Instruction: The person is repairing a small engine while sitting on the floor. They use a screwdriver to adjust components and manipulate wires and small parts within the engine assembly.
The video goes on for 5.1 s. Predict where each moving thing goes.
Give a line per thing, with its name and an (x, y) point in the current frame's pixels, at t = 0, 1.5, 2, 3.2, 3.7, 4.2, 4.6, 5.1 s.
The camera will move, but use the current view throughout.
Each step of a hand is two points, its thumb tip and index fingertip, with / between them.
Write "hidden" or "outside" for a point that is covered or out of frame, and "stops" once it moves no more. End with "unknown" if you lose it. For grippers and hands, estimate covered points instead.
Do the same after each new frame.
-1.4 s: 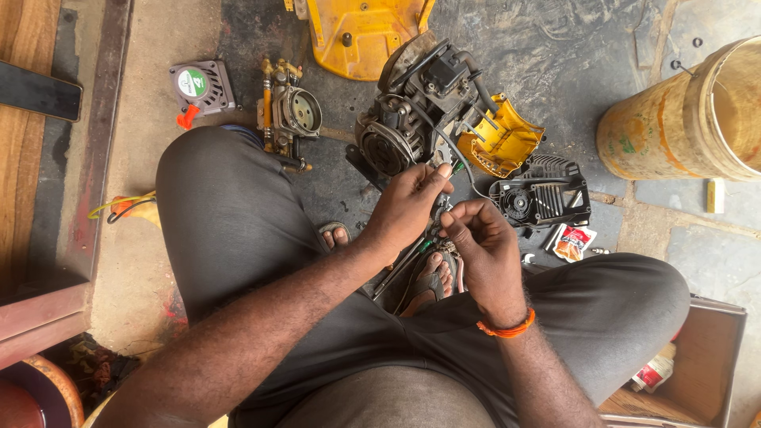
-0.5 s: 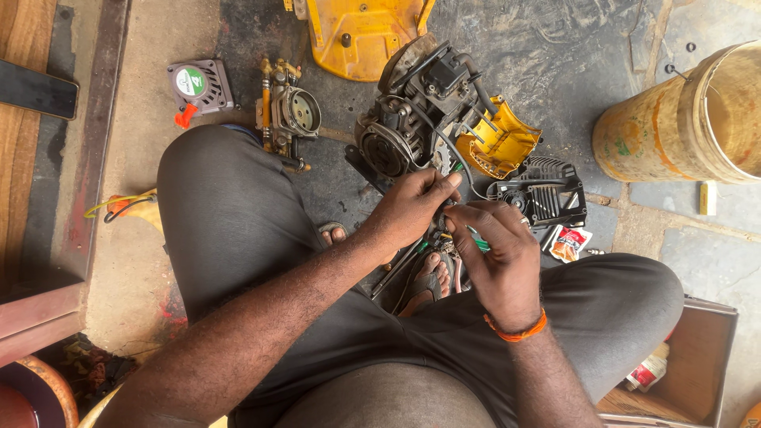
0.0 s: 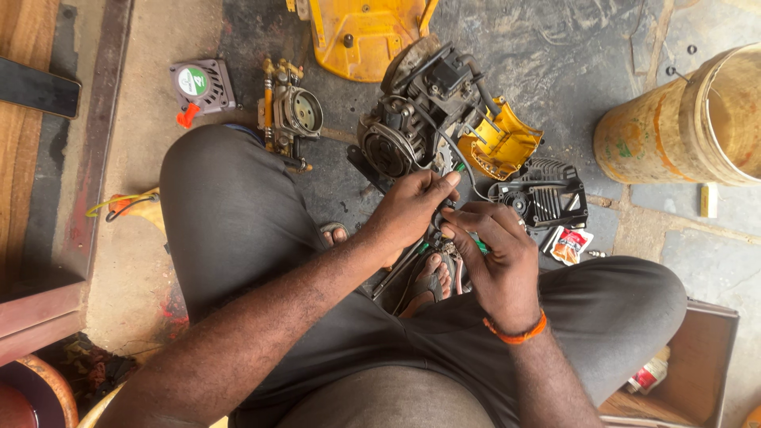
small metal carburetor assembly: (440, 219) (448, 225) (446, 233) (467, 239) (465, 242) (468, 243) (471, 240) (463, 243)
small black round cap: (440, 220) hidden hidden (500, 252) hidden hidden hidden hidden
left hand: (456, 176)/(452, 203) (465, 177)/(469, 217) (457, 181)/(462, 232) (478, 185)/(489, 228) (475, 185)/(488, 213) (477, 201)/(481, 213) (477, 205)/(479, 211) (468, 192)/(479, 209)
right hand: (445, 234)/(450, 216) (447, 249)/(454, 232) (449, 262)/(448, 244) (495, 268)/(513, 255) (501, 265)/(496, 250) (470, 256)/(478, 246) (470, 250)/(473, 244) (482, 256)/(478, 255)

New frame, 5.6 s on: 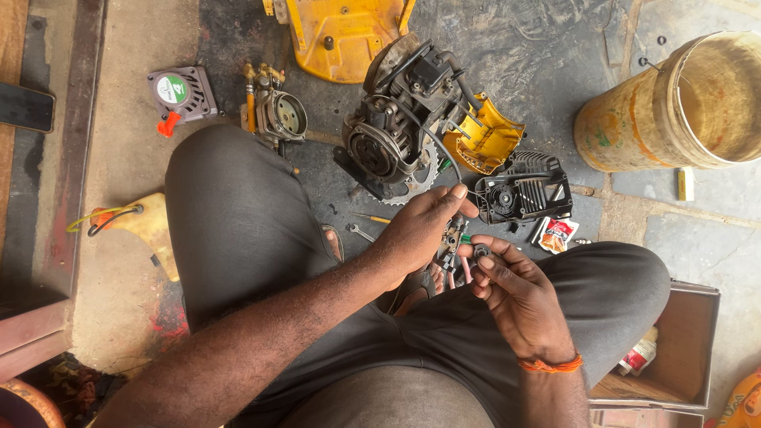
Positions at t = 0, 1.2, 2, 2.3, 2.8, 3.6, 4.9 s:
small black round cap: (480, 252) (453, 244) (457, 252) (455, 255) (455, 257) (456, 252) (476, 258)
left hand: (457, 191)/(471, 217) (457, 190)/(466, 222) (469, 195)/(480, 228) (470, 196)/(480, 232) (471, 194)/(480, 228) (466, 192)/(476, 218) (463, 193)/(470, 208)
right hand: (492, 263)/(476, 241) (456, 259)/(458, 237) (458, 271)/(457, 251) (458, 272)/(457, 252) (453, 273)/(461, 253) (452, 267)/(468, 257) (454, 262)/(476, 242)

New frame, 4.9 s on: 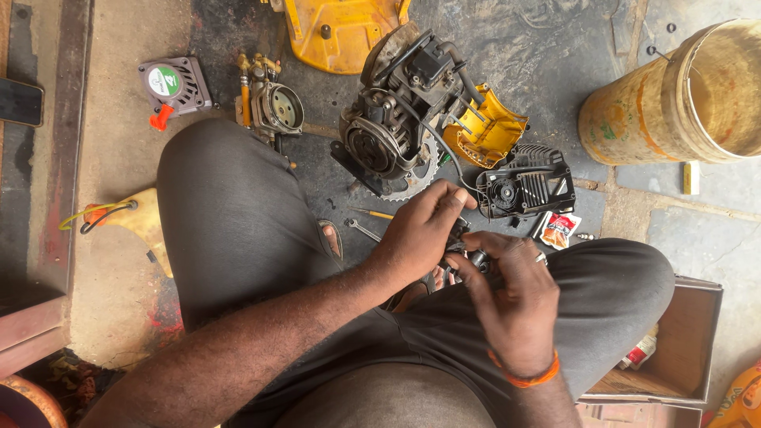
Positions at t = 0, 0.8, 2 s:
small metal carburetor assembly: (454, 241) (441, 224) (430, 199)
left hand: (462, 191)/(469, 205) (460, 176)/(460, 191) (437, 144)/(439, 164)
right hand: (453, 262)/(476, 242) (487, 222)/(481, 208) (398, 215)/(413, 204)

